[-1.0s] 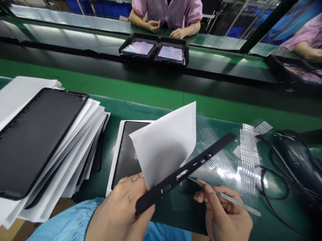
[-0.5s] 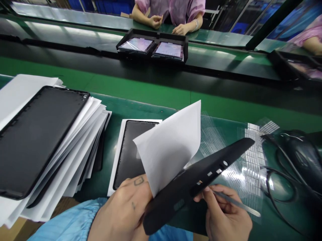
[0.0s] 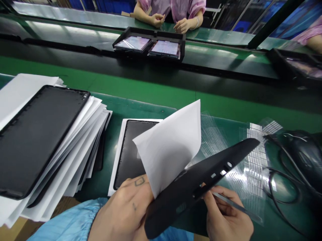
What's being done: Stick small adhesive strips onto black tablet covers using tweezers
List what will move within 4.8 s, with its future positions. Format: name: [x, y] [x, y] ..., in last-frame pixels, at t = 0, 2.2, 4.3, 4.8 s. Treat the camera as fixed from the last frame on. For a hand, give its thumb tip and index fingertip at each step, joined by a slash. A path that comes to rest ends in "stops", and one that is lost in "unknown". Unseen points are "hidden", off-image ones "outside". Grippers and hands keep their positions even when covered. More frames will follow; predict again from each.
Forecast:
black tablet cover: hidden [139, 121] [140, 146] [140, 146]
white paper sheet: hidden [156, 108] [119, 145] [119, 145]
black tablet cover: [38, 137] [38, 137] [254, 164] [248, 157]
white paper sheet: hidden hidden [235, 134] [230, 129]
right hand: [204, 185]/[209, 192] [269, 201]/[251, 187] unknown

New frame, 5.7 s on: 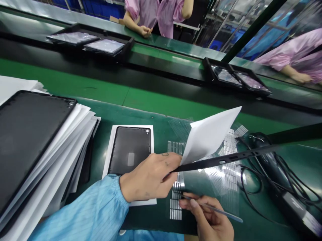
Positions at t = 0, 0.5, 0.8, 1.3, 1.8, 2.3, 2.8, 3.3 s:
metal tweezers: [212, 208] [215, 207] [217, 206] [209, 200] [226, 203] [206, 183] stops
black tablet cover: [221, 160] [202, 148] [198, 141] [199, 139] [200, 139] [201, 143] [202, 142] [203, 141]
white paper sheet: [210, 136] [194, 127] [185, 121] [184, 120] [179, 124] [180, 126] stops
left hand: [177, 168]/[175, 175] [174, 164]/[175, 167] [171, 160]/[173, 156] [172, 158]/[169, 162] [171, 163]/[167, 170] [170, 163]/[170, 170] [170, 163]/[173, 167] [171, 163]/[176, 163]

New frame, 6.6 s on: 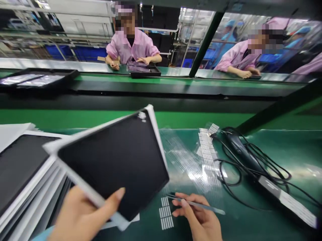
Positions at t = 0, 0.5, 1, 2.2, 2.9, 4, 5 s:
metal tweezers: [196, 204] [197, 205] [198, 206] [205, 192] [204, 189] [203, 201] [197, 207]
black tablet cover: [118, 164] [167, 168] [168, 164] [171, 166] [171, 169] [172, 167] [171, 165]
white paper sheet: [91, 144] [159, 162] [162, 155] [165, 157] [167, 160] [166, 158] [164, 157]
left hand: [135, 185]/[133, 180] [143, 187]/[151, 192] [147, 184]/[143, 197] [139, 195]/[149, 194] [142, 188]/[145, 197] [140, 192]/[150, 192] [141, 190]/[151, 192]

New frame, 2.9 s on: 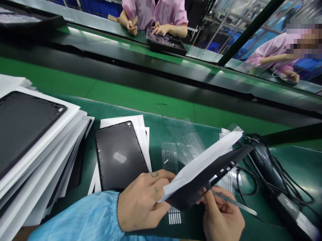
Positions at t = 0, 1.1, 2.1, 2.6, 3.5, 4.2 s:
metal tweezers: [229, 199] [225, 210] [217, 215] [214, 218] [215, 216] [222, 213]
black tablet cover: [207, 177] [206, 173] [205, 170] [203, 168] [201, 166] [200, 166]
white paper sheet: [201, 163] [197, 160] [195, 158] [191, 157] [190, 157] [189, 156]
left hand: [166, 189]/[169, 201] [161, 192]/[173, 194] [165, 191]/[172, 192] [168, 190]/[172, 193] [168, 190]/[171, 191] [168, 188]/[170, 191]
right hand: [204, 185]/[209, 189] [200, 194]/[205, 197] unknown

